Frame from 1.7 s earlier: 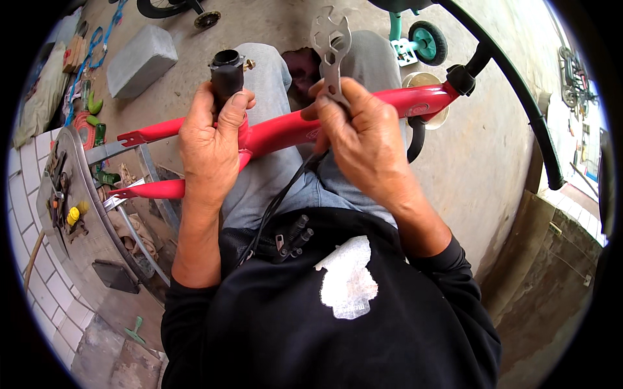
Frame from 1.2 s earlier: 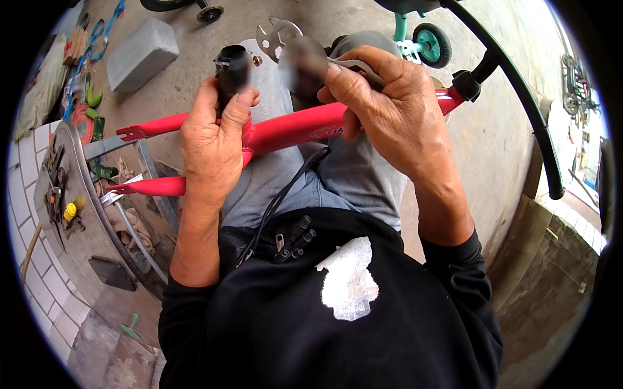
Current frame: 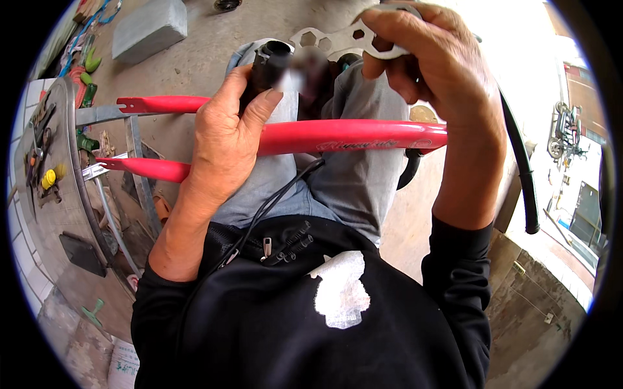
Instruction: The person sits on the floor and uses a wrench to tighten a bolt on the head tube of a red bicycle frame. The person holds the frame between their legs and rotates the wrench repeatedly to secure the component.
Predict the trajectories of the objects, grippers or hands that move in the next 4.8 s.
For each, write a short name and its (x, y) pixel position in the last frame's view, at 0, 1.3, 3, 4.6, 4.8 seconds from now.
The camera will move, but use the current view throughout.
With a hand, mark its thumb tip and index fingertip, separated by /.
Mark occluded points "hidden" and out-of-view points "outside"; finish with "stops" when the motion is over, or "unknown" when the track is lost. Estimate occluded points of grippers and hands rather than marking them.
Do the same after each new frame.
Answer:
flat silver multi-hole wrench: (350, 39) (285, 110) (353, 50) (299, 103) (341, 92)
red bicycle frame: (297, 137) (319, 133) (299, 136) stops
right hand: (375, 11)/(368, 38) (280, 146)/(283, 140) (385, 20)/(373, 46) (291, 141)/(300, 139) (326, 127)/(330, 120)

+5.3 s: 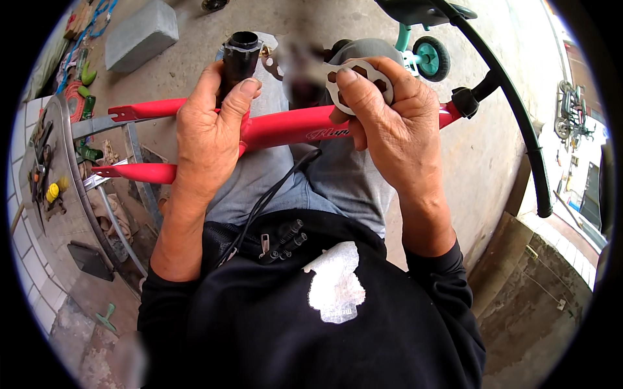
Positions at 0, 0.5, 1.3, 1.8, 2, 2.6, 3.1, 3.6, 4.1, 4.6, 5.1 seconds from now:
flat silver multi-hole wrench: (326, 76) (329, 41) (323, 37) (267, 101) (296, 104) (333, 76) (333, 43) (314, 13) (324, 47) (269, 98) (349, 69)
red bicycle frame: (287, 126) (286, 125) (285, 124) (296, 121) (283, 127) (287, 127) (287, 126) (286, 124) (287, 123) (297, 118) (288, 126)
right hand: (338, 75)/(333, 70) (343, 23)/(338, 36) (337, 27)/(336, 37) (264, 143)/(276, 156) (293, 133)/(300, 146) (359, 77)/(345, 73) (357, 19)/(345, 29) outside/(338, 1) (327, 42)/(332, 48) (261, 131)/(269, 138) (336, 98)/(333, 98)

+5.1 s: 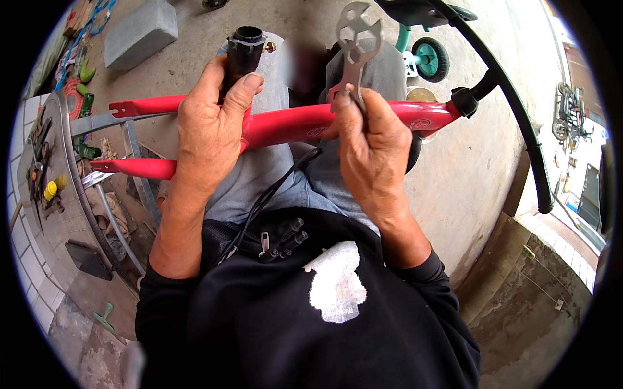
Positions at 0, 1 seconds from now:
flat silver multi-hole wrench: (352, 68) (338, 32)
right hand: (339, 97)/(335, 97) (350, 24)/(349, 31)

